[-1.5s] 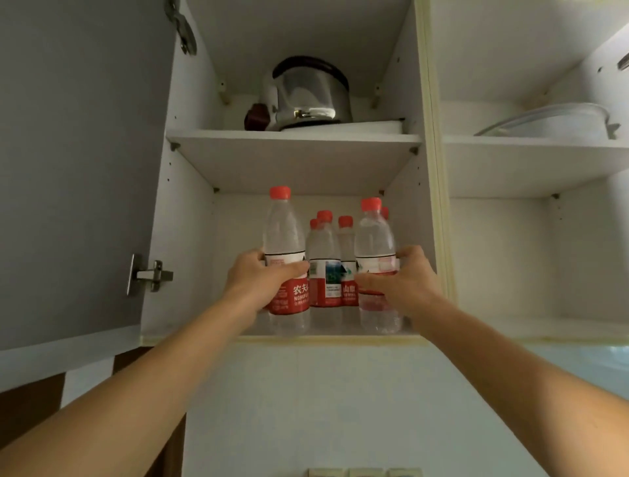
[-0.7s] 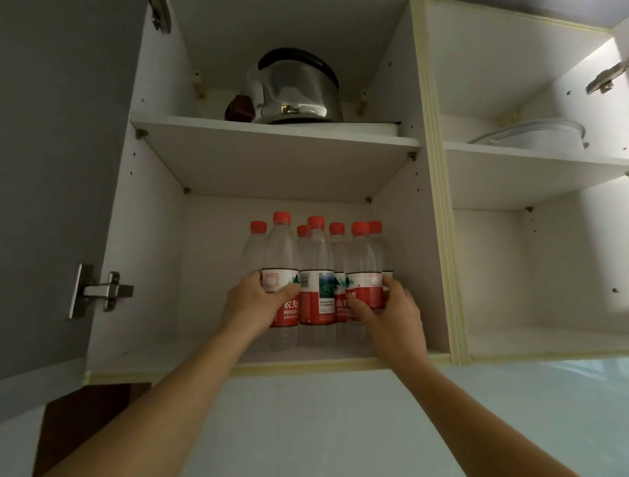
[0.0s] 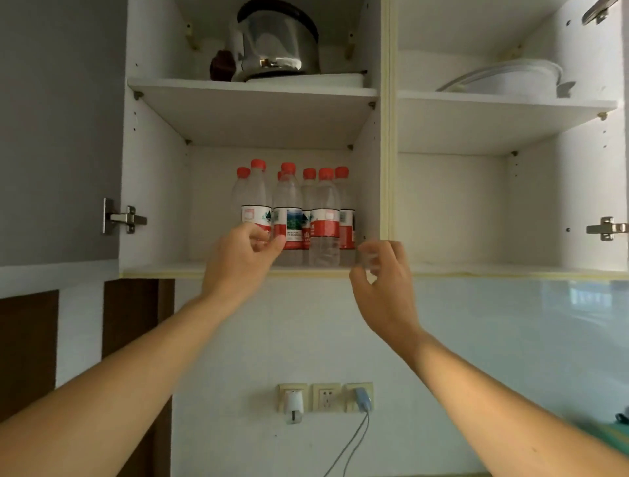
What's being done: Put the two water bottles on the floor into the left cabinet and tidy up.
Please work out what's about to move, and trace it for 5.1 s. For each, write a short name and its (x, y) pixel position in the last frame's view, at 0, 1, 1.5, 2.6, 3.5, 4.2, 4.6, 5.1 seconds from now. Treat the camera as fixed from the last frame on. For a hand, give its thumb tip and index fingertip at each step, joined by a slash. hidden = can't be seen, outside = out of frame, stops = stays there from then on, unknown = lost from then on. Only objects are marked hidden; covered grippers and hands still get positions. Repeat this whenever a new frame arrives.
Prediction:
left hand: (283, 233)/(271, 239) outside outside unknown
right hand: (356, 265)/(357, 246) outside unknown

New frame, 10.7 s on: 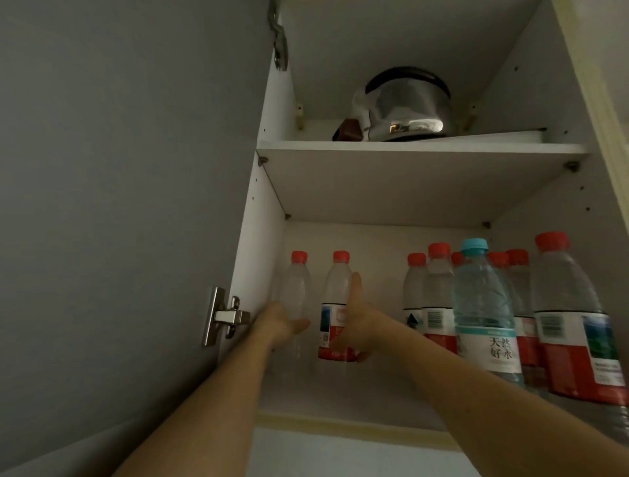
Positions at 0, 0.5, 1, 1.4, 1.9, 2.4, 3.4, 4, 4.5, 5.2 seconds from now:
red-capped water bottle with red label: (337, 317) (326, 316) (326, 316) (321, 316) (318, 315) (319, 314) (324, 308) stops
red-capped water bottle with red label: (416, 305) (416, 305) (416, 305) (416, 305) (416, 305) (416, 305) (416, 305) (416, 320) (372, 319) (358, 318)
left hand: (310, 319)/(297, 314) (311, 336)/(287, 280) (294, 355)/(295, 278) (293, 346)/(297, 276) (292, 341)/(295, 275) (291, 335)/(295, 278) (413, 289)/(388, 272) (425, 319)/(419, 307) (382, 319)/(358, 283) (370, 358)/(375, 301)
right hand: (329, 346)/(351, 272) (328, 340)/(346, 273) (330, 357)/(333, 274) (323, 352)/(332, 279) (321, 346)/(328, 281) (320, 341)/(328, 283) (449, 373)/(490, 293) (462, 369)/(495, 298) stops

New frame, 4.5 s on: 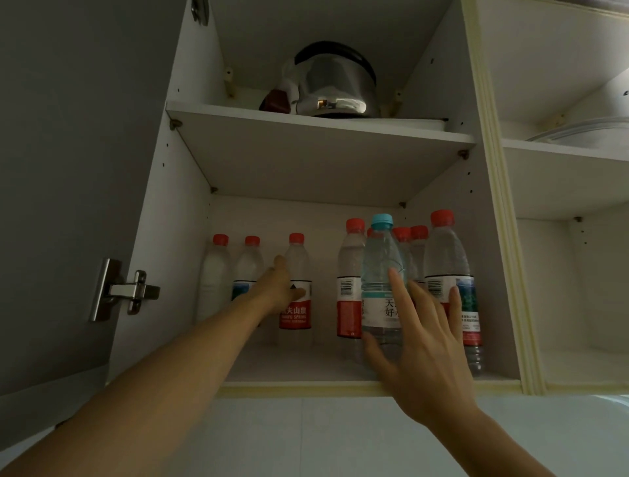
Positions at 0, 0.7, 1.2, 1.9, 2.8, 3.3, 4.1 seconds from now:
red-capped water bottle with red label: (296, 293) (283, 292) (277, 292) (276, 273) stops
red-capped water bottle with red label: (352, 292) (352, 292) (352, 292) (348, 291) (293, 293) (297, 290) (308, 291)
blue-capped tinted water bottle: (382, 293) (382, 293) (382, 293) (383, 293) (319, 293) (325, 293) (334, 296)
left hand: (305, 292)/(285, 259) (294, 330)/(302, 276) (272, 327)/(291, 283) (357, 299)/(352, 283) (307, 295)/(291, 259) (297, 335)/(297, 251) (314, 331)/(317, 264)
right hand: (362, 333)/(394, 267) (366, 333)/(395, 269) (367, 334)/(397, 271) (362, 335)/(406, 272) (304, 329)/(328, 252) (317, 339)/(318, 253) (336, 322)/(319, 271)

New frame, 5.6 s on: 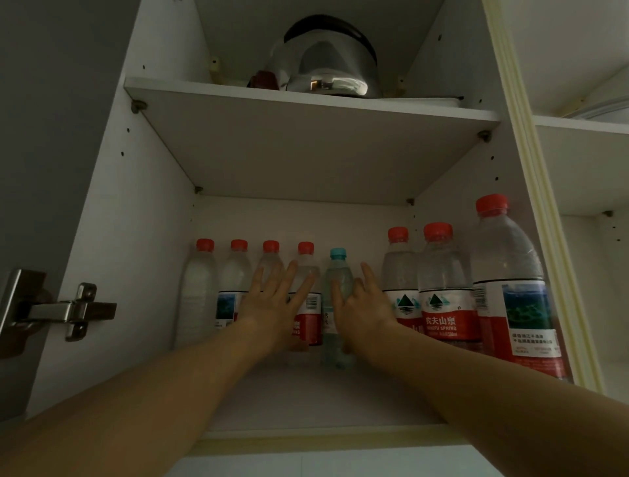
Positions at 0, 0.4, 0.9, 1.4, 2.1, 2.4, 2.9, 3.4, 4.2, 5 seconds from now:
water bottle with wide red cap: (446, 303) (446, 303) (446, 303) (446, 303) (410, 308) (311, 308) (186, 309) (181, 307) stops
red-capped water bottle with red label: (402, 293) (402, 293) (402, 293) (402, 293) (402, 293) (402, 293) (402, 293) (402, 293) (422, 305) (334, 303)
red-capped water bottle with red label: (441, 260) (441, 260) (441, 260) (441, 260) (441, 260) (441, 260) (441, 260) (441, 260) (462, 300) (374, 305)
red-capped water bottle with red label: (511, 300) (511, 300) (511, 300) (511, 300) (478, 302) (372, 303) (241, 305) stops
left hand: (309, 340)/(311, 269) (310, 340)/(310, 270) (290, 264)/(286, 246) (475, 303)/(422, 268) (438, 328)/(422, 306) (333, 328)/(318, 305) (213, 335)/(188, 302) (272, 324)/(245, 259) (437, 304)/(419, 295) (353, 302)/(335, 291)
right hand: (342, 336)/(331, 272) (336, 341)/(327, 276) (365, 296)/(359, 261) (503, 351)/(534, 266) (467, 329)/(499, 277) (356, 347)/(374, 295) (216, 347)/(244, 300) (322, 330)/(326, 271) (444, 333)/(454, 294) (372, 340)/(374, 299)

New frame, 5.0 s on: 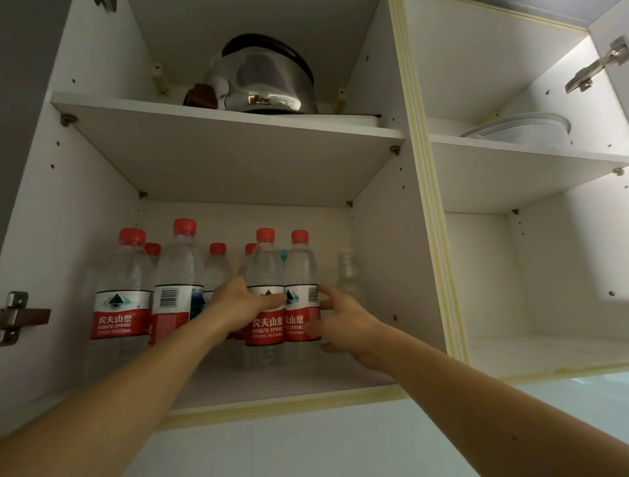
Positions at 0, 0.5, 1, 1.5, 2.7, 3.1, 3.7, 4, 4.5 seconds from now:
red-capped water bottle with red label: (264, 298) (246, 294) (236, 294) (236, 294) (236, 294) (236, 294) (236, 294) (236, 294) hidden
red-capped water bottle with red label: (302, 298) (289, 297) (301, 297) (309, 298) (313, 299) (313, 299) (326, 300) (326, 300) hidden
clear capless bottle: (348, 285) (348, 285) (348, 285) (348, 303) (340, 303) (339, 303) (354, 305) (354, 305) hidden
left hand: (287, 296)/(274, 288) (272, 298)/(226, 253) (303, 288)/(288, 237) (319, 331)/(318, 251) (317, 318)/(315, 263) (317, 311)/(314, 265) (342, 275)/(339, 260) (369, 469)/(365, 445) unknown
right hand: (301, 328)/(305, 293) (279, 319)/(294, 303) (290, 327)/(303, 304) (343, 335)/(351, 285) (349, 325)/(340, 273) (347, 317)/(345, 282) (402, 361)/(393, 338) outside unknown

